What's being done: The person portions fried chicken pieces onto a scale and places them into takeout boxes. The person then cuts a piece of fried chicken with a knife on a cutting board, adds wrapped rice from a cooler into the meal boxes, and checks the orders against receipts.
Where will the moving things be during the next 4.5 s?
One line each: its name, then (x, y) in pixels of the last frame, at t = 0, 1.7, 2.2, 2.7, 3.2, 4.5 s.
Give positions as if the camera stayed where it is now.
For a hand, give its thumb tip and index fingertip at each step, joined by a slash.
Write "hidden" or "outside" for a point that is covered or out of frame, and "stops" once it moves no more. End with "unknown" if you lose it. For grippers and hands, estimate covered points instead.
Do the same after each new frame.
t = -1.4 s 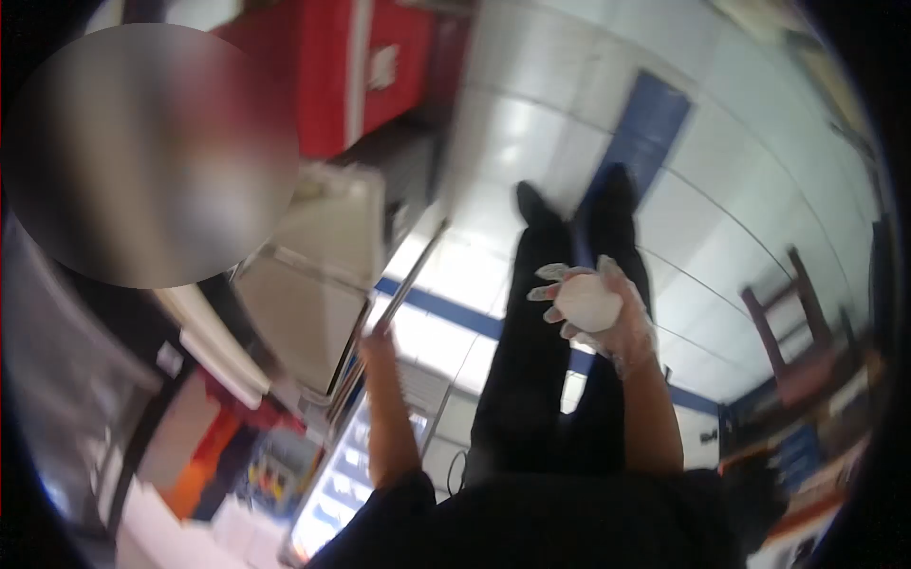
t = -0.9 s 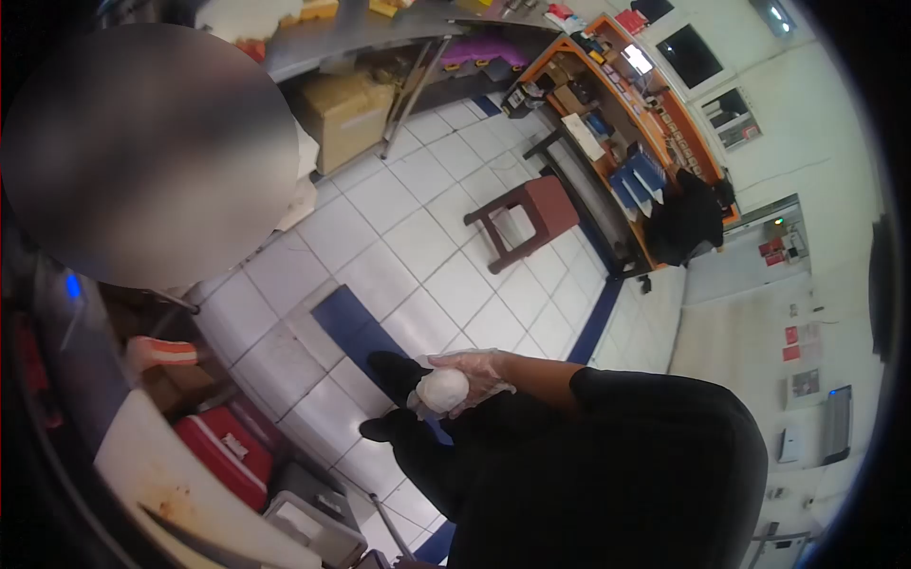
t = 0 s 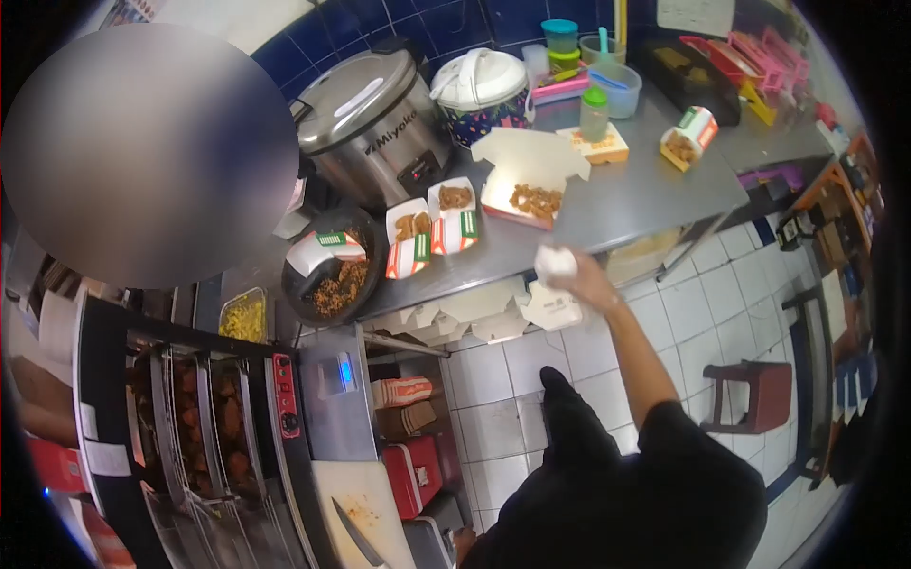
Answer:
white wrapped rice ball: (555, 263) hidden (524, 167) stops
small striped box with dark chicken pieces: (454, 215) (454, 215) (454, 215) (454, 215) (459, 213) (488, 212)
small striped box with golden chicken strips: (408, 238) (408, 238) (408, 238) (408, 238) (408, 238) (438, 227)
left hand: (466, 521)/(462, 522) (447, 406)/(445, 403) (441, 411)/(443, 409) (434, 353)/(441, 363) (466, 233)/(472, 240) (456, 213)/(453, 219)
right hand: (550, 284)/(547, 255) (513, 205)/(497, 214) (505, 200)/(493, 197) (525, 171)/(543, 172) (548, 212)/(540, 228) (474, 210)/(497, 204)

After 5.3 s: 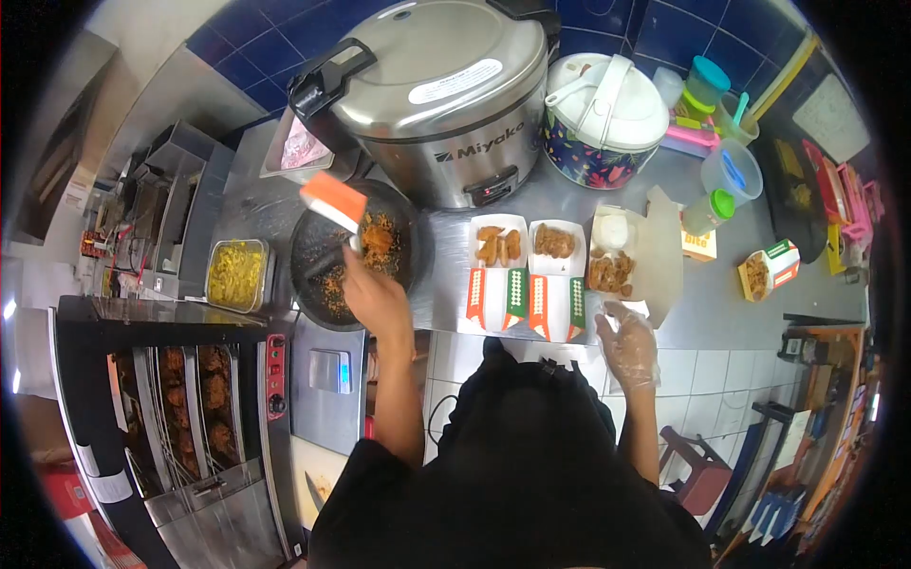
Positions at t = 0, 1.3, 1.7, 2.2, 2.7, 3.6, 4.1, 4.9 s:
empty small striped takeout box: (335, 203) (442, 264) stops
red cloth: hidden outside outside outside outside (375, 459) outside (320, 561)
left hand: (377, 273)/(352, 250) (457, 460)/(440, 444) (380, 521)/(371, 512) outside outside (353, 474)/(359, 462) (303, 560)/(294, 562) (328, 537)/(324, 539)
right hand: (601, 318)/(612, 307) (493, 448)/(476, 441) (367, 472)/(365, 464) (382, 452)/(381, 444) (461, 425)/(465, 421) (485, 378)/(489, 375) (309, 486)/(316, 484) (298, 476)/(306, 479)

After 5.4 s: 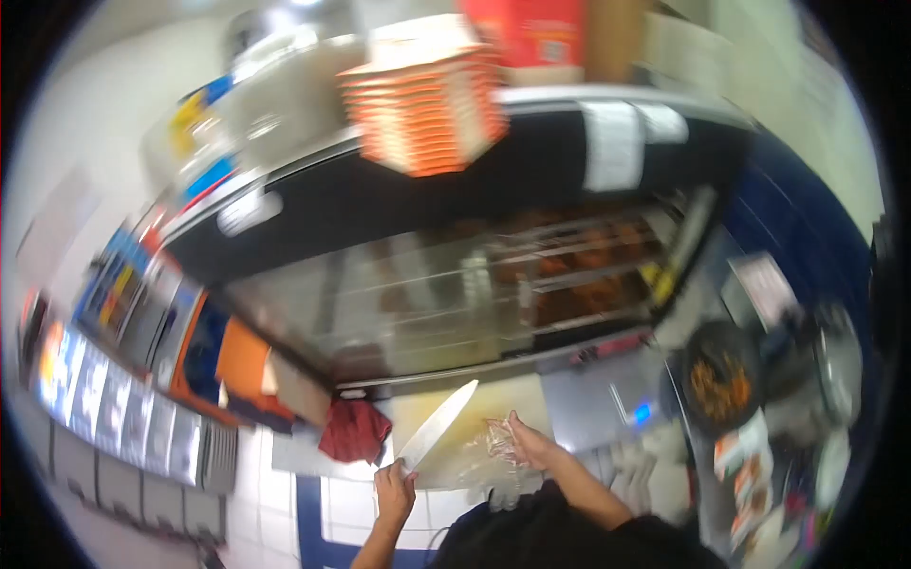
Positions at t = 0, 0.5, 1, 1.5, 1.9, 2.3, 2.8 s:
white-handled kitchen knife: (431, 431) (455, 425) (478, 435) (501, 444) (501, 444) hidden hidden
long paper receipt: (612, 145) (612, 145) (618, 147) (722, 492) (773, 540) (767, 541) hidden
short paper receipt: (662, 122) (662, 122) (684, 252) outside hidden hidden hidden
left hand: (413, 474)/(399, 458) (444, 433)/(438, 417) (639, 135)/(571, 114) (733, 498)/(745, 476) (778, 543)/(792, 528) (774, 539)/(784, 534) (755, 551)/(761, 547)
right hand: (510, 416)/(489, 427) (629, 302)/(629, 300) (689, 267)/(713, 230) outside/(763, 563) unknown

